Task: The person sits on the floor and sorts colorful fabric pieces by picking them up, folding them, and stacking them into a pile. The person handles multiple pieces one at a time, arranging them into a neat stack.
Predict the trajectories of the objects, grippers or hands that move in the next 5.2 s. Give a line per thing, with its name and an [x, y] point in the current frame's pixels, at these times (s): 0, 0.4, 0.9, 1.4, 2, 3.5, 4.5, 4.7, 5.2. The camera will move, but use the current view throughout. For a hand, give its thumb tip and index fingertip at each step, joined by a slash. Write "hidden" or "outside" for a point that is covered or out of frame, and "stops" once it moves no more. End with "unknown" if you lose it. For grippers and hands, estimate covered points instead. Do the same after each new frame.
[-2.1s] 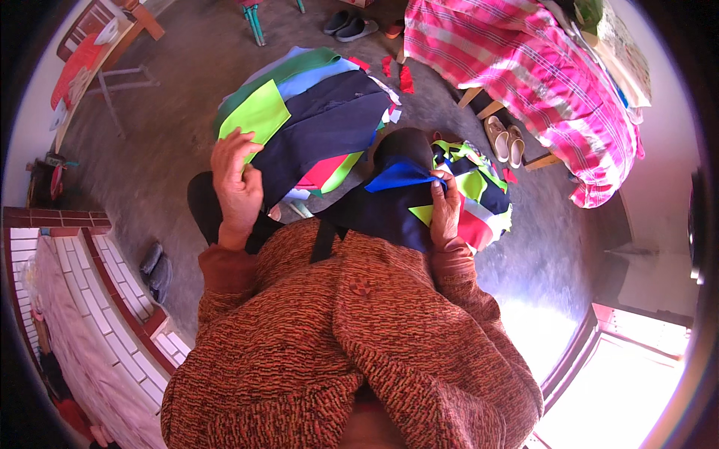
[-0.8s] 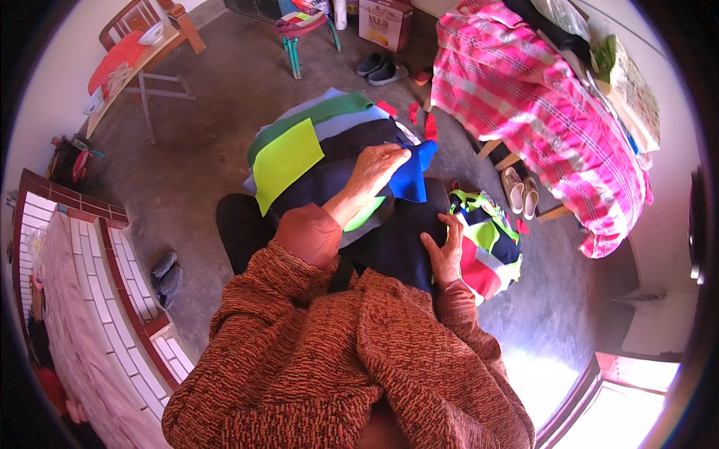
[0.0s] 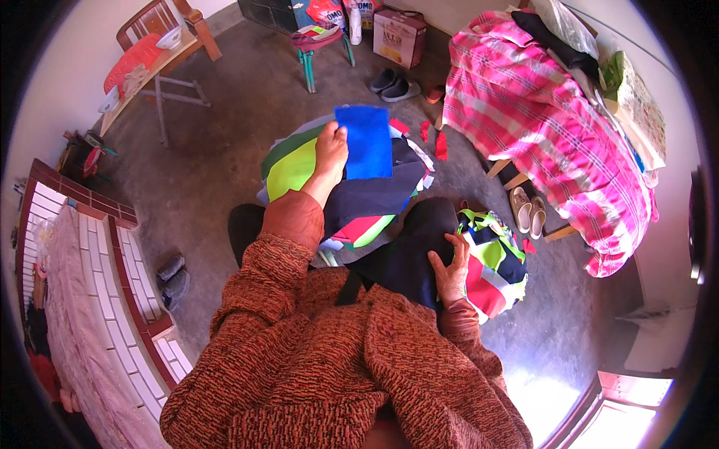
royal blue fabric piece: [365, 141] [362, 152] [356, 158] stops
small neon green fabric piece: hidden hidden hidden [452, 277] [462, 261] [394, 147] stops
long navy fabric piece: [402, 267] [402, 267] [402, 267] [402, 267] [402, 267] [418, 272] [401, 219] [369, 177] [330, 137]
left hand: [344, 129]/[344, 134] [340, 144]/[330, 126] [336, 160]/[331, 136] [418, 277]/[424, 254] [410, 259]/[415, 237] [403, 252]/[398, 243] [356, 221]/[340, 210] [314, 185]/[303, 169] [292, 160]/[283, 143]
right hand: [433, 254]/[449, 236] [432, 254]/[449, 237] [443, 251]/[454, 235] [479, 256]/[473, 240] [463, 264]/[458, 259] [453, 268]/[458, 253] [485, 215]/[491, 208] [448, 146]/[456, 143] [445, 160]/[455, 143]

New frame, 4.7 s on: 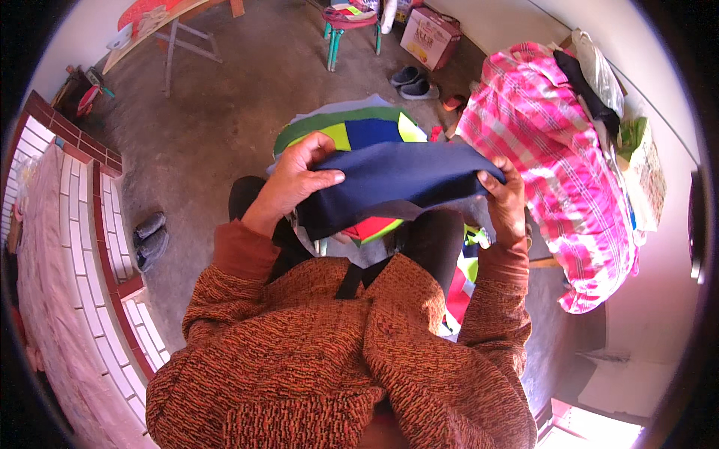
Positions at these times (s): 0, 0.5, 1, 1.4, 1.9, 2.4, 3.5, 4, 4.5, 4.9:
long navy fabric piece: [399, 180] [352, 125] [343, 108] stops
red and white fabric pieces: [458, 296] [458, 296] [458, 296] [458, 296] [458, 296] [453, 282] [468, 271] [473, 285] [466, 289] [482, 293]
large neon green fabric piece: hidden hidden hidden hidden hidden hidden [480, 303] [481, 302] [482, 301] [499, 288]
left hand: [341, 176]/[333, 156] [310, 140]/[304, 120] [375, 142]/[372, 117] [369, 145]/[370, 120] [367, 140]/[371, 120] [360, 138]/[364, 119] [364, 135]/[368, 118] [360, 138]/[364, 119] [363, 137]/[366, 120] [367, 140]/[370, 119]
right hand: [481, 168]/[487, 166] [461, 174]/[474, 160] [469, 330]/[469, 330] [437, 316]/[436, 315] [445, 312]/[444, 315] [454, 319]/[446, 321] [437, 284]/[443, 282] [469, 306]/[482, 311] [447, 298]/[449, 304] [478, 303]/[481, 304]

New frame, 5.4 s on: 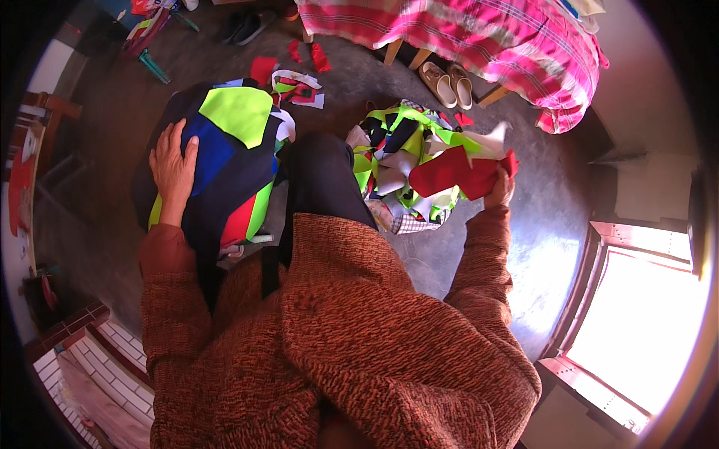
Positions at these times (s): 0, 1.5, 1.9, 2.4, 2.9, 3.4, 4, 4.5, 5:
red and white fabric pieces: [455, 173] [296, 231] [305, 227] [336, 220] [352, 211] [352, 212] [347, 235] [334, 287] [89, 241]
large neon green fabric piece: [458, 141] [246, 198] [252, 195] [285, 177] [281, 176] [281, 176] [317, 181] [314, 181] [336, 181]
left hand: [194, 138]/[183, 119] [237, 213]/[244, 199] [248, 215]/[257, 201] [277, 219]/[270, 207] [330, 207]/[310, 187] [318, 213]/[305, 205] [298, 304]/[290, 285] [275, 365]/[274, 341] [52, 192]/[73, 118]
right hand: [501, 163]/[501, 155] [382, 171]/[382, 146] [397, 170]/[397, 146] [425, 175]/[419, 155] [424, 169]/[418, 152] [428, 168]/[424, 155] [402, 170]/[397, 159] [407, 163]/[391, 147] [361, 168]/[367, 145]

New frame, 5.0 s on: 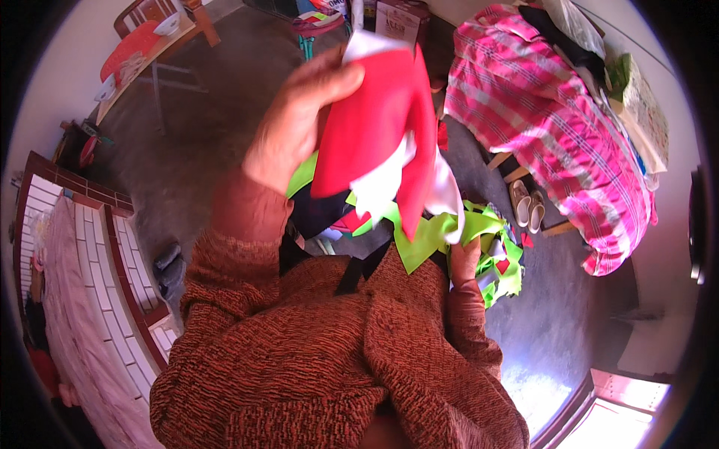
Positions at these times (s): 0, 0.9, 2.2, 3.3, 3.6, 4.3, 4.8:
red and white fabric pieces: [376, 126] [293, 142] [286, 139] stops
large neon green fabric piece: [433, 233] [432, 230] [427, 229] [441, 228] [442, 227] [433, 171] [342, 122]
left hand: [358, 71]/[382, 52] [282, 142]/[284, 133] [257, 193]/[244, 181] [413, 221]/[420, 211] [402, 187]/[407, 183] [374, 97]/[381, 89] [280, 170]/[279, 158]
right hand: [454, 234]/[465, 220] [457, 236]/[469, 218] [458, 233]/[466, 221] [470, 240]/[465, 232] [468, 242]/[466, 231] [487, 200]/[484, 199] [406, 107]/[410, 103]

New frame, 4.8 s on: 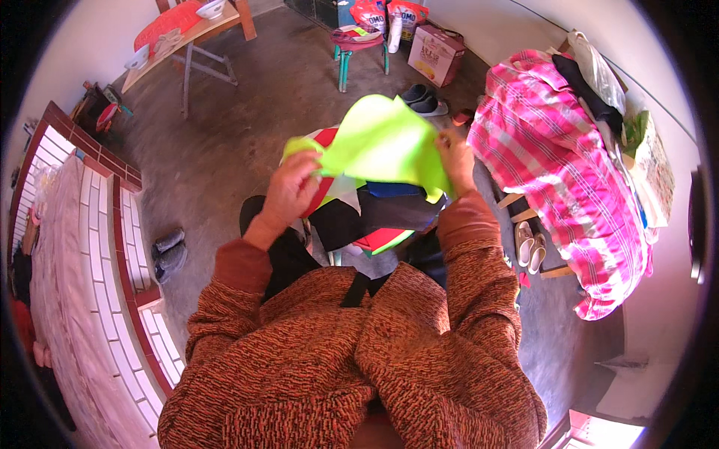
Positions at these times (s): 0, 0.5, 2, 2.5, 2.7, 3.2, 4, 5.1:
large neon green fabric piece: [380, 144] [380, 170] [388, 170] stops
triangular neon green fabric piece: hidden hidden hidden hidden hidden hidden [445, 290] [496, 243]
light grey fabric piece: hidden hidden [453, 293] [453, 293] [455, 293] [460, 285] [463, 279] [509, 263]
left hand: [317, 179]/[319, 167] [324, 221]/[320, 215] [400, 190]/[402, 162] [399, 191]/[399, 163] [397, 192]/[395, 164] [400, 191]/[399, 163] [403, 193]/[397, 165] [408, 193]/[409, 168]
right hand: [439, 139]/[443, 136] [445, 183]/[445, 186] [440, 329]/[442, 327] [455, 291]/[450, 293] [460, 289]/[456, 292] [465, 288]/[464, 285] [462, 279]/[469, 285] [515, 276]/[510, 244]

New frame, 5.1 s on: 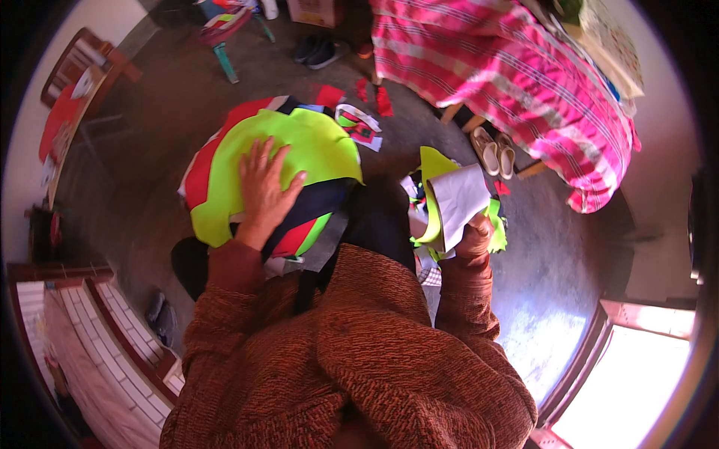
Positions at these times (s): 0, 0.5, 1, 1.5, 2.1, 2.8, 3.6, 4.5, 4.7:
triangular neon green fabric piece: [433, 185] [310, 224] [257, 209] [244, 217] [246, 209] [213, 188] [236, 219] [220, 228] [220, 228]
light grey fabric piece: [461, 200] [354, 229] [370, 237] [373, 235] [369, 234] [367, 234] [370, 232] [349, 231] [346, 240]
left hand: [303, 175]/[292, 148] [310, 221]/[322, 212] [230, 207]/[238, 193] [232, 223]/[205, 199] [240, 221]/[203, 201] [210, 191]/[190, 164] [240, 231]/[218, 213] [323, 266]/[305, 227] [322, 254]/[315, 227]
right hand: [470, 218]/[453, 178] [364, 244]/[349, 217] [375, 229]/[363, 212] [374, 223]/[367, 208] [369, 224]/[364, 207] [368, 223]/[364, 208] [371, 222]/[364, 206] [354, 218]/[352, 211] [345, 227]/[344, 221]

